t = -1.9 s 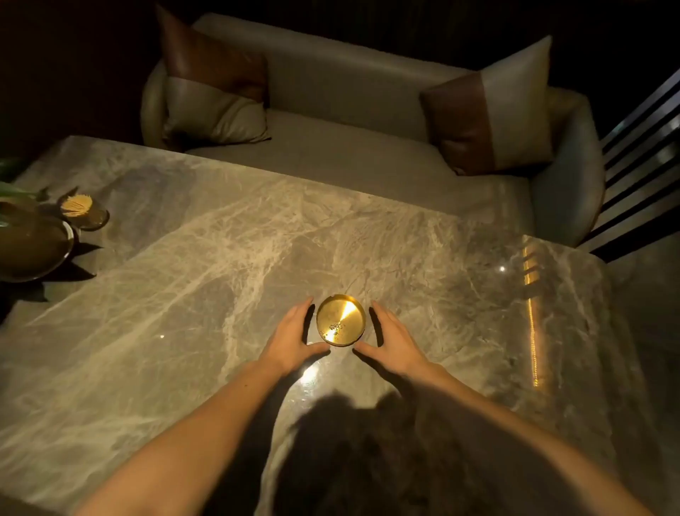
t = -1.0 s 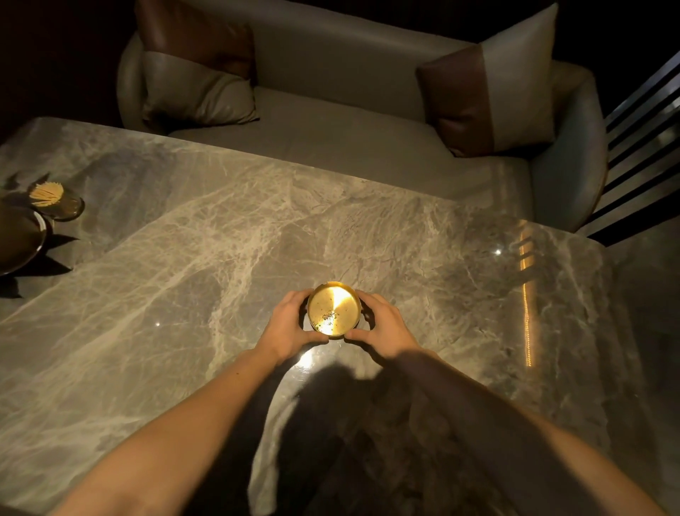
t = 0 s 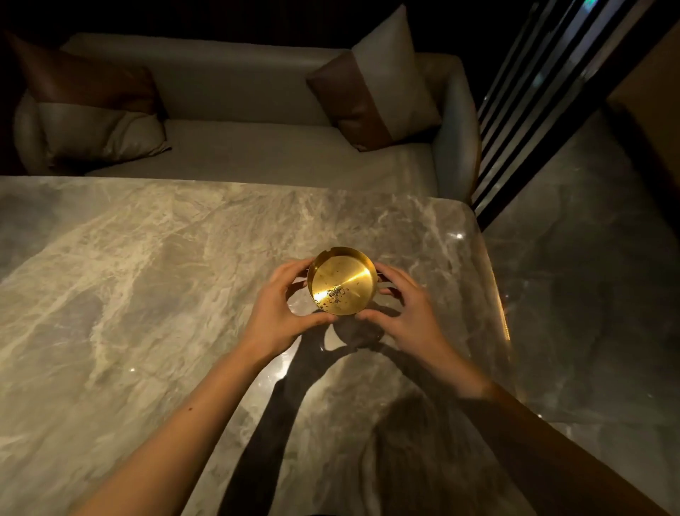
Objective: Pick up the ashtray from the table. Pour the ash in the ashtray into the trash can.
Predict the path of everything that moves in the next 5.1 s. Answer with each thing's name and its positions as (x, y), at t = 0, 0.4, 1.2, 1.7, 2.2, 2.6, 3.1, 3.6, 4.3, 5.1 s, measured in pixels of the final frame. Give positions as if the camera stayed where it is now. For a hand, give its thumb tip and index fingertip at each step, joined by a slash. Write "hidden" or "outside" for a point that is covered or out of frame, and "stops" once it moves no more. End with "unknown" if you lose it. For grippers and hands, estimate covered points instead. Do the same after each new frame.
round gold metal ashtray: (342, 281) (362, 287) (424, 308) (577, 334) (578, 352) (568, 356) (540, 364) (499, 373) (479, 372) (473, 366)
left hand: (341, 322)/(321, 260) (355, 326)/(341, 262) (417, 346)/(402, 287) (572, 374)/(543, 316) (579, 377)/(545, 335) (577, 379)/(536, 341) (551, 381)/(520, 358) (507, 385)/(489, 373) (479, 382)/(475, 373) (467, 361)/(460, 365)
right hand: (355, 317)/(371, 265) (372, 323)/(390, 271) (440, 349)/(453, 287) (595, 368)/(589, 316) (601, 376)/(590, 345) (594, 376)/(579, 350) (555, 379)/(544, 360) (512, 382)/(503, 369) (489, 378)/(487, 372) (482, 366)/(483, 366)

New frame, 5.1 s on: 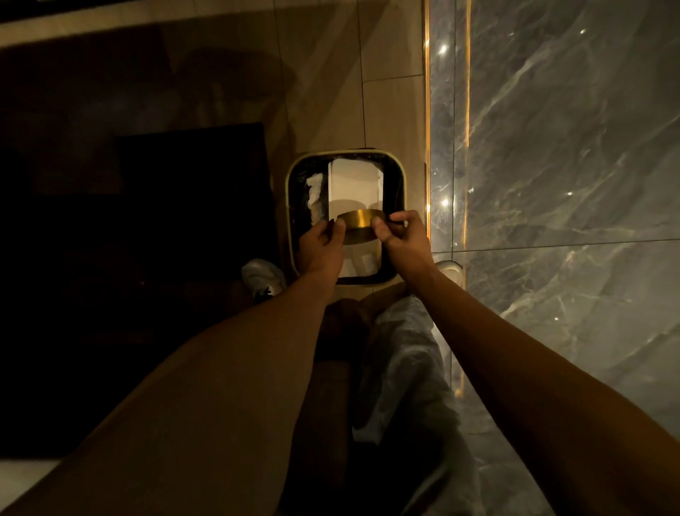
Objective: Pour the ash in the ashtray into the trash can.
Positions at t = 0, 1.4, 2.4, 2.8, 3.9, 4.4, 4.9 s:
left hand: (341, 219)/(338, 223) (365, 254)/(337, 195) (377, 257)/(346, 204) (374, 256)/(344, 206) (364, 249)/(345, 205) (369, 255)/(347, 209) (375, 262)/(340, 206)
right hand: (377, 223)/(388, 220) (381, 230)/(376, 209) (361, 256)/(357, 218) (362, 250)/(359, 212) (355, 259)/(354, 219) (359, 255)/(358, 217) (383, 261)/(384, 208)

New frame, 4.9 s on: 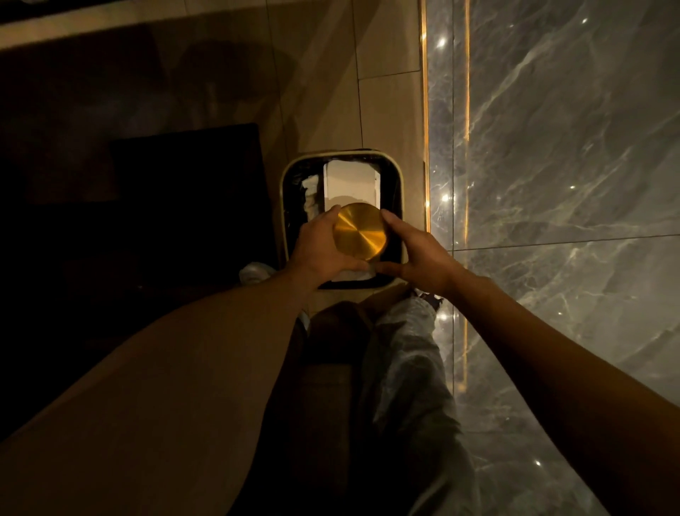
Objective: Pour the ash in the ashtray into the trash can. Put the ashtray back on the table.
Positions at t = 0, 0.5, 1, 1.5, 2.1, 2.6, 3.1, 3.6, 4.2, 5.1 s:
round gold metal ashtray: (359, 231) (368, 235) (369, 237) (402, 237) hidden hidden hidden hidden hidden outside
left hand: (372, 268)/(335, 209) (369, 226)/(361, 241) (347, 217)/(347, 201) (403, 330)/(360, 182) unknown
right hand: (380, 267)/(381, 211) (389, 230)/(385, 225) (410, 216)/(395, 219) (426, 305)/(456, 197) unknown

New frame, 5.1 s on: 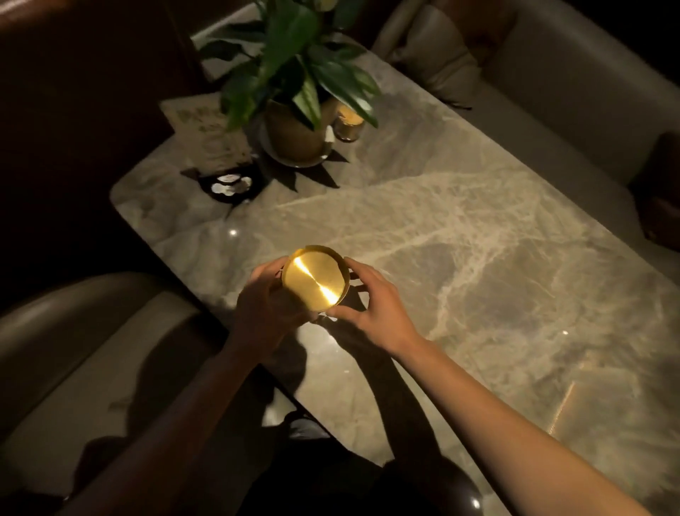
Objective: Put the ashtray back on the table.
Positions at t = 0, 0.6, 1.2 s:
round gold metal ashtray: (316, 279) (222, 244) (201, 224)
left hand: (322, 317)/(294, 261) (228, 279)/(198, 235) (206, 256)/(179, 214)
right hand: (323, 311)/(341, 259) (231, 273)/(246, 227) (209, 249)/(225, 211)

